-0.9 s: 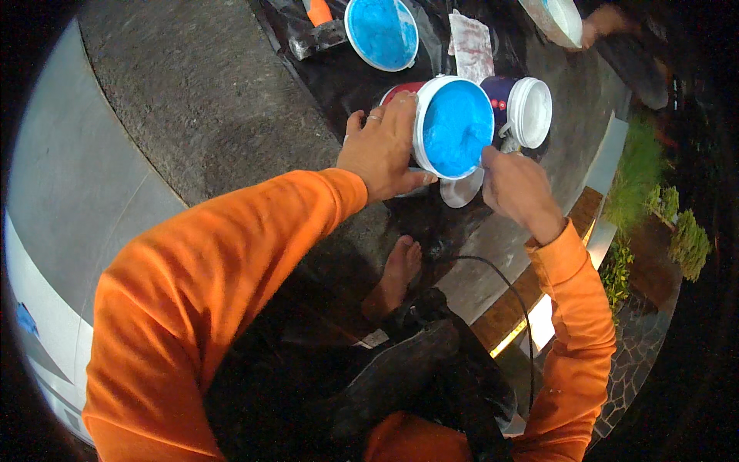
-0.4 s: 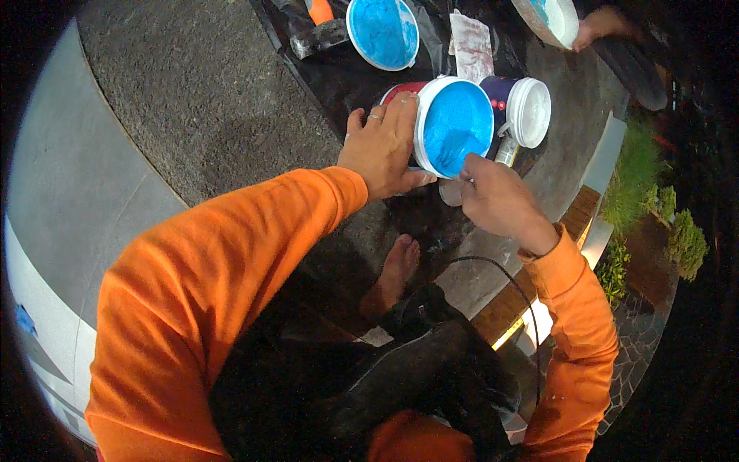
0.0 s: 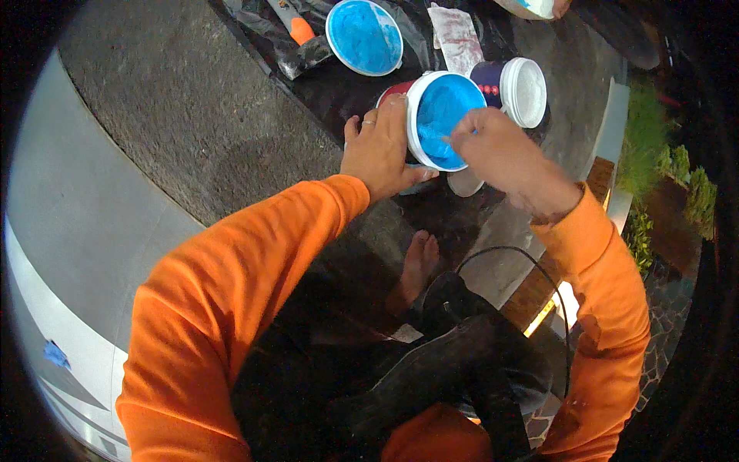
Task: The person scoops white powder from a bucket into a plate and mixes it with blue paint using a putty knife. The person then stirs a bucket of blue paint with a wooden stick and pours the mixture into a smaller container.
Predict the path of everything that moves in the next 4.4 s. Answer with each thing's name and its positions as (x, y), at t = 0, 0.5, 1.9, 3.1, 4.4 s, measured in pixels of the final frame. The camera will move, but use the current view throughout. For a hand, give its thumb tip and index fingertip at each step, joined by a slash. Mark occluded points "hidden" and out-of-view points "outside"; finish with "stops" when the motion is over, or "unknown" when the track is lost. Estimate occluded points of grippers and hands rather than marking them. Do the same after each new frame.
wooden stirring stick: (440, 136) (471, 106) hidden hidden hidden
left hand: (429, 175)/(404, 94) (428, 174)/(404, 93) (394, 169)/(375, 109) (389, 155)/(378, 90) (425, 170)/(391, 87)
right hand: (451, 154)/(455, 153) (487, 116)/(492, 113) (393, 69)/(393, 62) (447, 171)/(446, 164) (447, 131)/(450, 127)

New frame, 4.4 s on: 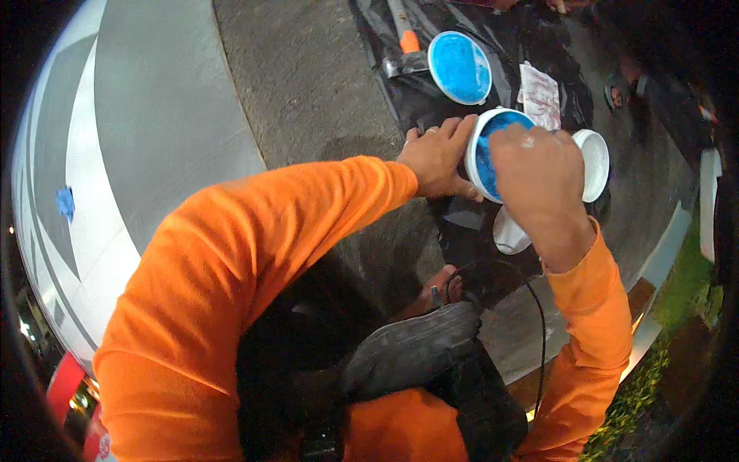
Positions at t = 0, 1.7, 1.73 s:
right hand: (502, 151)/(506, 152) (552, 209)/(554, 206) (555, 210)/(558, 208)

